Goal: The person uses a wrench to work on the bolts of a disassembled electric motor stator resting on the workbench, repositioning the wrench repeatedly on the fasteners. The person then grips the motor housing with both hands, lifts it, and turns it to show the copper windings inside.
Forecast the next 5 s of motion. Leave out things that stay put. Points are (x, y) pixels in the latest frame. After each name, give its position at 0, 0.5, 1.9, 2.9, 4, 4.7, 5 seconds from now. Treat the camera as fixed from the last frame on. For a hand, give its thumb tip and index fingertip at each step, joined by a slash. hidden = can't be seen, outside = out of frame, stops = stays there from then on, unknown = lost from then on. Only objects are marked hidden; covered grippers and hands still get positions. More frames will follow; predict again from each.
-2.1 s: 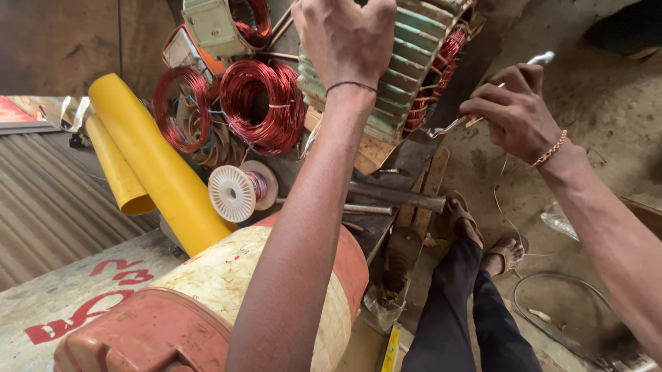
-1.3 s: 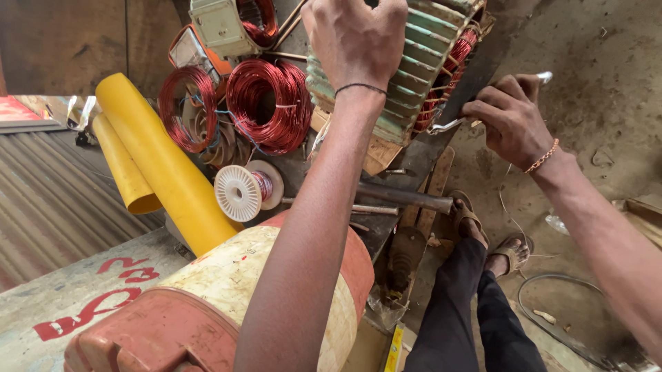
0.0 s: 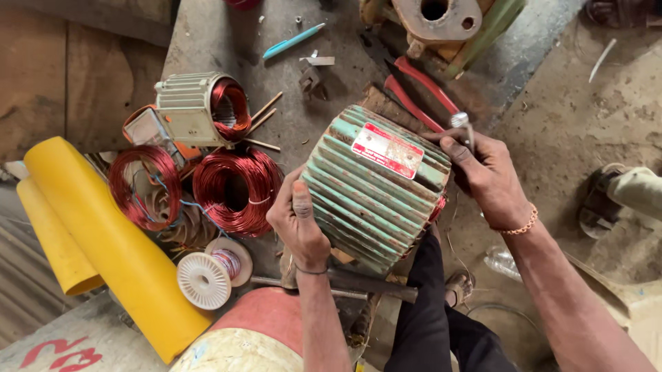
silver ring wrench: (468, 145) (488, 176) (470, 250) (523, 265) (454, 219) (436, 238) (426, 310)
green finned motor stator: (372, 189) (391, 198) (394, 226) stops
left hand: (298, 184)/(311, 165) (315, 197)/(318, 166) (416, 150)/(400, 154) (415, 152)/(402, 152) (413, 152)/(402, 148) (413, 151)/(400, 151) (410, 151)/(398, 156)
right hand: (446, 140)/(427, 143) (468, 159)/(444, 154) (459, 256)/(454, 251) (518, 271)/(518, 260) (455, 234)/(445, 231) (442, 239)/(430, 231) (434, 288)/(436, 289)

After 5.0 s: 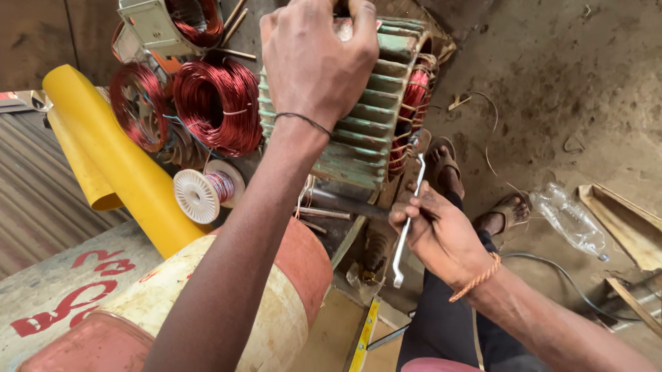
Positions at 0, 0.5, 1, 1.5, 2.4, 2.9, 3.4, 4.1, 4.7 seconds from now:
silver ring wrench: (408, 219) (462, 138) (454, 113) (440, 144) (421, 163) (415, 198) (451, 89) (413, 195) (446, 119)
green finned motor stator: (352, 103) (350, 102) (351, 101) (351, 102) (352, 100) (347, 97) (342, 91) stops
left hand: (360, 1)/(354, 18) (361, 0)/(354, 12) outside/(352, 3) (361, 0)/(351, 8) (357, 1)/(345, 9) (355, 1)/(349, 7) outside outside outside
right hand: (418, 197)/(420, 198) (449, 153)/(450, 147) (455, 143)/(439, 139) (436, 145)/(434, 143) (429, 158)/(418, 166) (395, 244)/(414, 221) (478, 26)/(479, 41) (395, 243)/(403, 245) (467, 51)/(465, 43)

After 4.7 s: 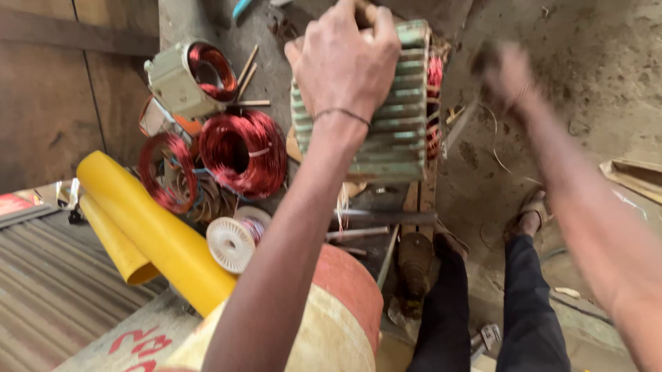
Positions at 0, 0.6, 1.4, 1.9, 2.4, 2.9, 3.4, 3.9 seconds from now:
silver ring wrench: (461, 122) (499, 204) (459, 184) (450, 187) (450, 187) (453, 186) (447, 185) (447, 186)
right hand: (465, 58)/(461, 53) (508, 204)/(497, 201) (461, 214)/(468, 185) (446, 216)/(457, 184) (447, 223)/(458, 194) (445, 221)/(460, 194) (443, 219)/(455, 192) (443, 222)/(454, 192)

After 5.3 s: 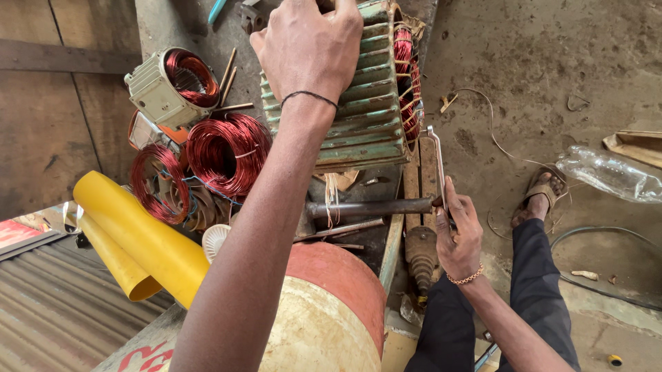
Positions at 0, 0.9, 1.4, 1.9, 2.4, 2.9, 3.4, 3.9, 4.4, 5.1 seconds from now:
silver ring wrench: (441, 174) (441, 193) (439, 67) (442, 122) (442, 187) (431, 78) (437, 73) (431, 77) (438, 77) (427, 146)
right hand: (440, 209)/(449, 179) (430, 250)/(445, 226) (445, 1)/(452, 1) (444, 98)/(445, 110) (436, 254)/(456, 246) (440, 29)/(441, 24) (465, 43)/(434, 68) (437, 37)/(444, 3) (453, 3)/outside (433, 128)/(431, 136)

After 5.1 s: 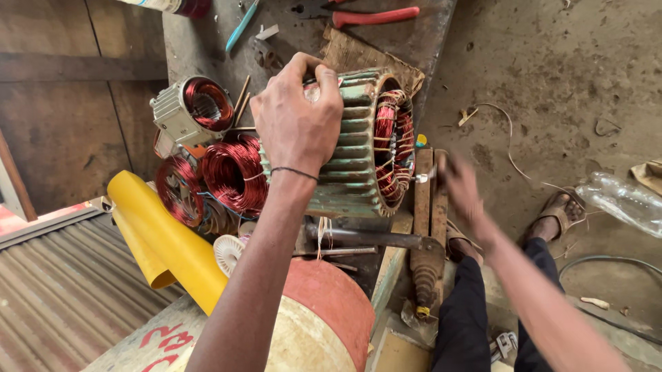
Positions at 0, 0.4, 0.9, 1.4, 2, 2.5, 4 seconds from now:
silver ring wrench: (430, 174) (423, 229) (439, 104) (437, 157) (425, 193) (438, 109) (446, 145)
right hand: (437, 158)/(436, 164) (416, 285)/(431, 286) (448, 21)/(459, 37) (442, 119)/(436, 132) (411, 201)/(440, 199) (442, 42)/(451, 52) (453, 110)/(451, 121)

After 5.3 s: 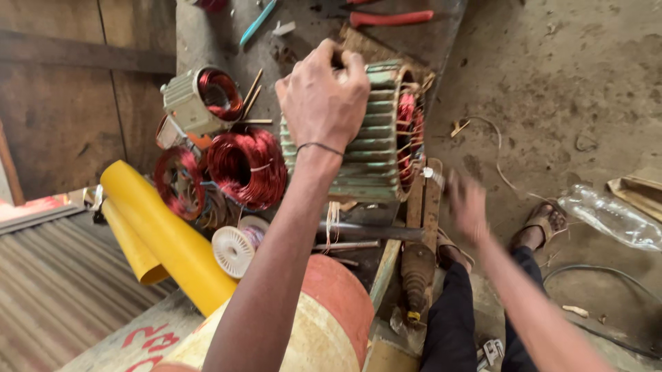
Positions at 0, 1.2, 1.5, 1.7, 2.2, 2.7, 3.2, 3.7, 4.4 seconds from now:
silver ring wrench: (439, 180) (438, 207) (440, 192) (440, 109) (438, 193) (430, 225) (435, 219) (451, 162) (471, 203)
right hand: (441, 177)/(445, 162) (445, 251)/(440, 242) (426, 190)/(444, 196) (453, 31)/(461, 51) (451, 186)/(442, 206) (437, 279)/(434, 303) (443, 264)/(452, 278) (482, 101)/(478, 119) (485, 250)/(488, 218)

